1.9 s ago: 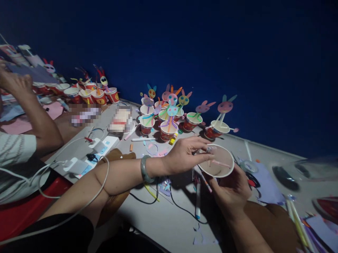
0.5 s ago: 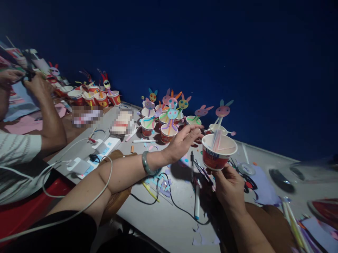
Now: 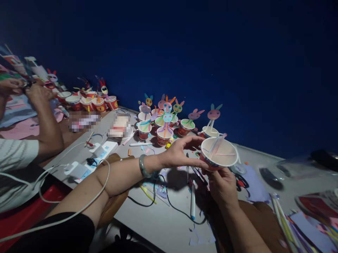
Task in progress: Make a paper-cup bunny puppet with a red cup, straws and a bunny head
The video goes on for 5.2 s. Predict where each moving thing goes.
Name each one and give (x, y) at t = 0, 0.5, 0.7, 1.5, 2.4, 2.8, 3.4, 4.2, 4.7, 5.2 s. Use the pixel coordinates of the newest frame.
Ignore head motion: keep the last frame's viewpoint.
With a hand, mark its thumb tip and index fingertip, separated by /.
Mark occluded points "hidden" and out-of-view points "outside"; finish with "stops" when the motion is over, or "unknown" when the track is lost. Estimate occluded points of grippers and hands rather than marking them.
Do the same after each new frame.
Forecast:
red paper cup with straws: (218, 155) (218, 157) (209, 154) (200, 154) (203, 155) (206, 154) (207, 155) (206, 156) stops
left hand: (209, 168)/(207, 142) (204, 147)/(200, 147) (201, 140)/(194, 135) (210, 161)/(201, 138) (212, 167)/(203, 141) (208, 160)/(198, 139) (202, 159)/(209, 157) (203, 164)/(205, 163) (204, 161)/(205, 164) (205, 158)/(206, 161)
right hand: (208, 165)/(206, 164) (206, 165)/(206, 167) (207, 164)/(206, 165) (202, 166)/(201, 163) (202, 168)/(201, 165) (205, 166)/(206, 166) (203, 166)/(205, 165) (201, 169)/(202, 167) stops

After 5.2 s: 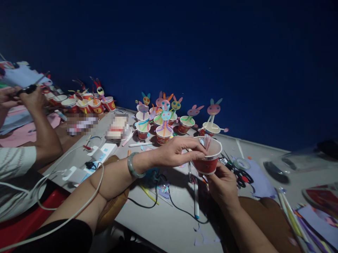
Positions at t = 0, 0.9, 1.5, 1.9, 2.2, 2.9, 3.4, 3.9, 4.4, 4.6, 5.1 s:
red paper cup with straws: (206, 156) (210, 158) (213, 159) (204, 160) (202, 160) (214, 149) (200, 151) (199, 151) (197, 152) (197, 153) (200, 153)
left hand: (206, 157)/(207, 160) (207, 161)/(218, 160) (210, 168)/(218, 164) (199, 143)/(200, 132) (199, 142)/(203, 137) (198, 143)/(189, 131) (210, 158)/(206, 153) (200, 144)/(194, 124) (199, 152)/(198, 144) (200, 152)/(196, 148) (199, 147)/(196, 146)
right hand: (203, 167)/(204, 166) (203, 166)/(208, 157) (203, 167)/(206, 156) (200, 168)/(204, 158) (201, 169)/(202, 160) (211, 162)/(209, 158) (203, 165)/(203, 155) (203, 164)/(205, 154) (204, 165)/(206, 153) (206, 165)/(209, 154) (213, 169)/(221, 158)

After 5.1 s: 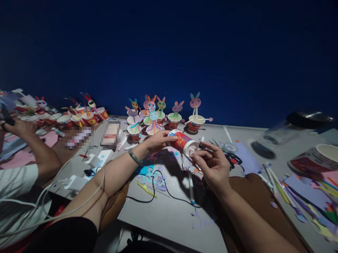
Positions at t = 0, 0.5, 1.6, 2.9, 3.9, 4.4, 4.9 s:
red paper cup with straws: (183, 143) (181, 139) (179, 129) (173, 125) (180, 131) (178, 128) (175, 123)
black hot glue gun: hidden hidden (205, 153) (211, 159) (204, 157) (200, 157) (196, 157)
left hand: (179, 138)/(181, 138) (175, 131)/(179, 131) (170, 124)/(174, 123) (168, 120)/(169, 121) (173, 127)/(173, 128) (170, 124)/(172, 123) (165, 118)/(169, 118)
right hand: (194, 155)/(200, 143) (196, 155)/(203, 146) (206, 158)/(212, 160) (202, 159)/(205, 146) (197, 158)/(197, 152) unknown

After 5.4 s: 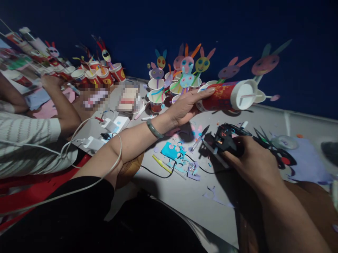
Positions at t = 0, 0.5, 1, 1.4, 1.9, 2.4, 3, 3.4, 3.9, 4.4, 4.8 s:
red paper cup with straws: (228, 96) (233, 112) (232, 121) (234, 130) (232, 132) (231, 131) (226, 134) (224, 141) (222, 142) (227, 138) (222, 135)
black hot glue gun: (226, 141) (223, 145) (231, 146) (252, 155) stops
left hand: (212, 88)/(218, 88) (225, 99)/(223, 101) (232, 112)/(227, 115) (235, 121)/(230, 121) (234, 123)/(228, 125) (233, 122)/(226, 118) (236, 149)/(238, 121) (231, 159)/(245, 139) (229, 156)/(236, 144) (231, 152)/(231, 135) (232, 144)/(230, 129)
right hand: (223, 149)/(230, 141) (225, 150)/(229, 142) (219, 146)/(243, 123) (238, 147)/(264, 140) (246, 145)/(248, 141) (247, 142)/(247, 139) (242, 141)/(242, 141) (237, 143)/(236, 144) (235, 143)/(236, 145) (262, 139)/(258, 139) (314, 173)/(306, 170)

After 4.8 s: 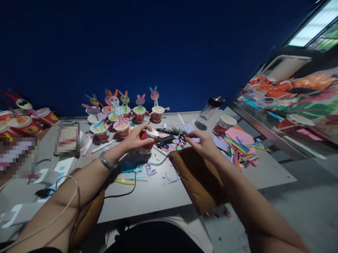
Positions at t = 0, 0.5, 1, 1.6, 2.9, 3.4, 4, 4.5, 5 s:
red paper cup with straws: (148, 137) (144, 133) (143, 131) (142, 130) (146, 133) stops
black hot glue gun: (164, 141) (164, 141) (164, 141) (164, 141) hidden (167, 134) (165, 134) (167, 135) (168, 134)
left hand: (154, 140)/(151, 132) (149, 132)/(144, 125) (148, 129)/(143, 123) (148, 129)/(143, 123) (152, 138)/(149, 130) (153, 140)/(151, 129) stops
right hand: (186, 138)/(185, 138) (206, 144)/(206, 144) (192, 136)/(197, 137) (187, 130)/(191, 125) unknown

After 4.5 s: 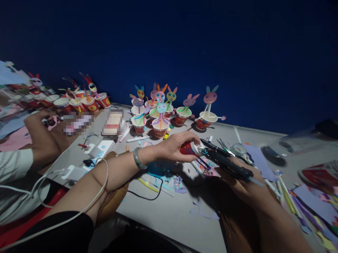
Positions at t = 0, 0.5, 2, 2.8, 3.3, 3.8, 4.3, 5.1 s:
red paper cup with straws: (190, 148) (190, 148) (194, 165) (195, 151) (197, 149) stops
black hot glue gun: (228, 162) (231, 163) hidden (234, 167) (223, 174) (220, 173) (222, 175) (224, 175)
left hand: (197, 158)/(200, 145) (198, 158)/(200, 145) (194, 181)/(214, 157) (196, 159)/(205, 139) (196, 156)/(207, 140) (197, 157)/(208, 138) (199, 156)/(210, 142) (200, 158)/(209, 137)

